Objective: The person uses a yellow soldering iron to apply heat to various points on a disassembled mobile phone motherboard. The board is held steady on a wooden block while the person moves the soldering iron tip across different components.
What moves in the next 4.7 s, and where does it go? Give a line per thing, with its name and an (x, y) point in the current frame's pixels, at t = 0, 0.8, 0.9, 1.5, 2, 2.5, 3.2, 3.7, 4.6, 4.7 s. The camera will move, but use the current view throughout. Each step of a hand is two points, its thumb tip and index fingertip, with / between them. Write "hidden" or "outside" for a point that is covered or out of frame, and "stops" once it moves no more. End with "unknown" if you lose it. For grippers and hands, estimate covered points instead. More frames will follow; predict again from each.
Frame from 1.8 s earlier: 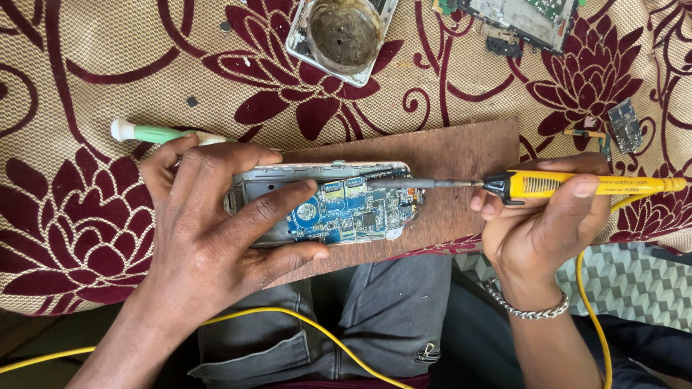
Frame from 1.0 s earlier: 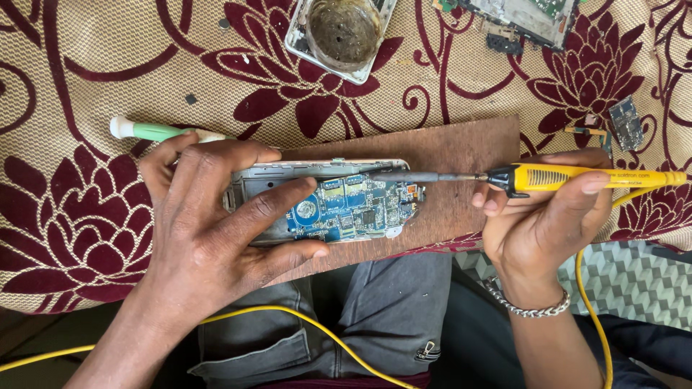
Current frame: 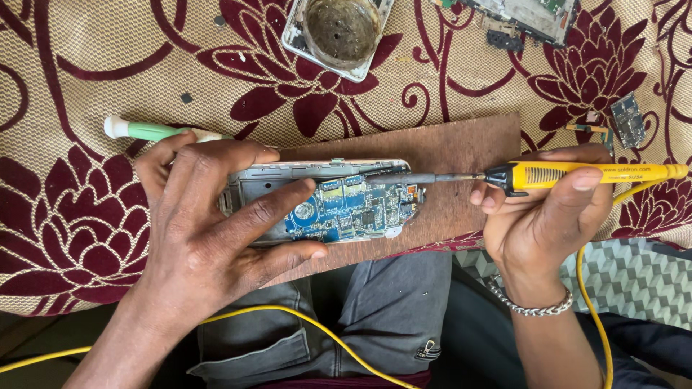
right hand: (602, 184)/(545, 179) (608, 187)/(548, 175) (613, 189)/(548, 176) (608, 185)/(546, 183) (605, 188)/(545, 183) (612, 189)/(549, 178) (598, 188)/(536, 180) (591, 180)/(536, 174) (585, 179)/(534, 166) (588, 179)/(535, 166)

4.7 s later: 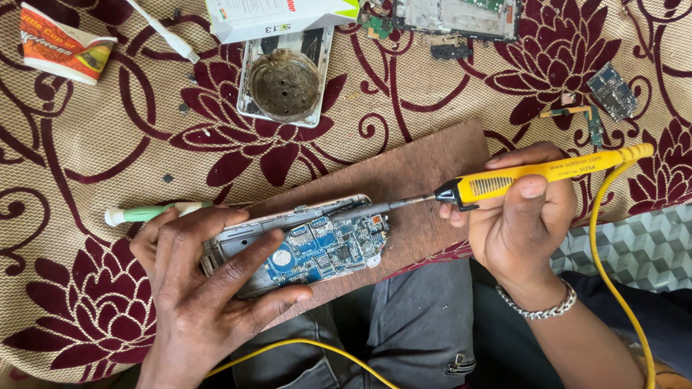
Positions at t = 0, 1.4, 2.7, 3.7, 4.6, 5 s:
yellow soldering iron: (488, 185) (493, 195) (515, 212) (490, 208) (500, 208) (505, 207)
blue phone motherboard: (323, 247) (324, 251) (332, 263) (324, 264) (322, 258) (320, 259)
left hand: (309, 305)/(274, 239) (305, 311)/(272, 241) (314, 307)/(278, 250) (308, 309)/(266, 252) (303, 307)/(269, 245) (302, 305)/(273, 249)
right hand: (543, 187)/(500, 176) (548, 221)/(511, 190) (560, 217)/(512, 203) (516, 199)/(495, 191) (551, 210)/(508, 192) (557, 204)/(514, 194)

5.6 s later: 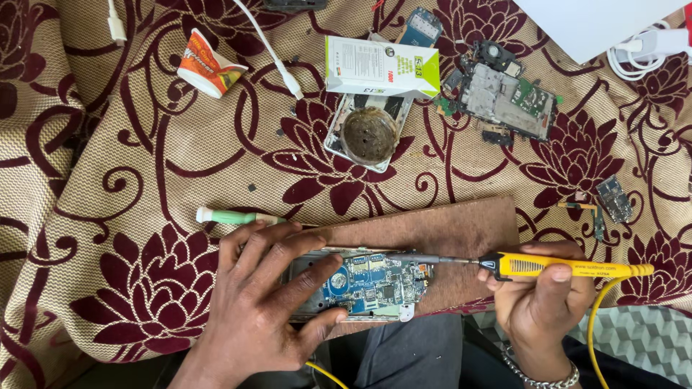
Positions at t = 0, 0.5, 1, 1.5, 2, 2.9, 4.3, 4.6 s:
right hand: (568, 275)/(527, 257) (574, 275)/(528, 258) (576, 276)/(532, 262) (580, 280)/(535, 262) (576, 278)/(533, 264) (582, 286)/(537, 271) (565, 283)/(523, 248) (562, 280)/(520, 252)

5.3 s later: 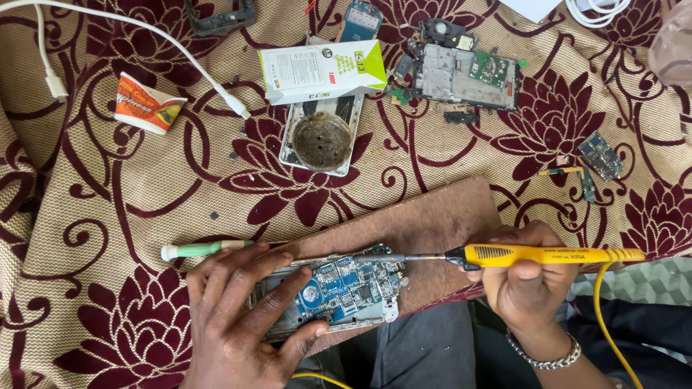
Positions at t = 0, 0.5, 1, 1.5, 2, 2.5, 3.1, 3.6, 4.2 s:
right hand: (531, 271)/(507, 250) (524, 252)/(507, 253) (526, 252)/(511, 261) (525, 257)/(503, 251) (525, 253)/(507, 258) (523, 251)/(504, 253) (530, 249)/(508, 251) (531, 251)/(510, 254) (535, 253)/(515, 258)

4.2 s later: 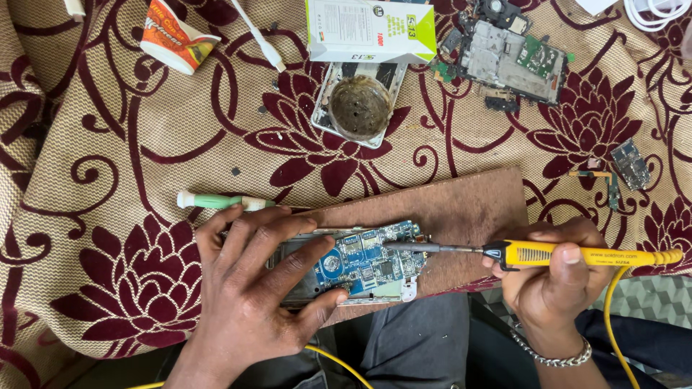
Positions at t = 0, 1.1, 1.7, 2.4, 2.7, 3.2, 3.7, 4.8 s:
yellow soldering iron: (532, 255) (529, 259) (534, 258) (534, 256) (542, 254) stops
left hand: (348, 300)/(328, 248) (347, 301)/(326, 250) (349, 301)/(327, 249) (349, 301)/(327, 249) (348, 302)/(326, 249) (348, 303)/(326, 248) (349, 302)/(326, 248) (356, 314)/(326, 245)
right hand: (572, 248)/(543, 252) (568, 265)/(537, 250) (575, 257)/(544, 255) (576, 255)/(547, 255) (590, 252)/(554, 255) (595, 251)/(561, 254) stops

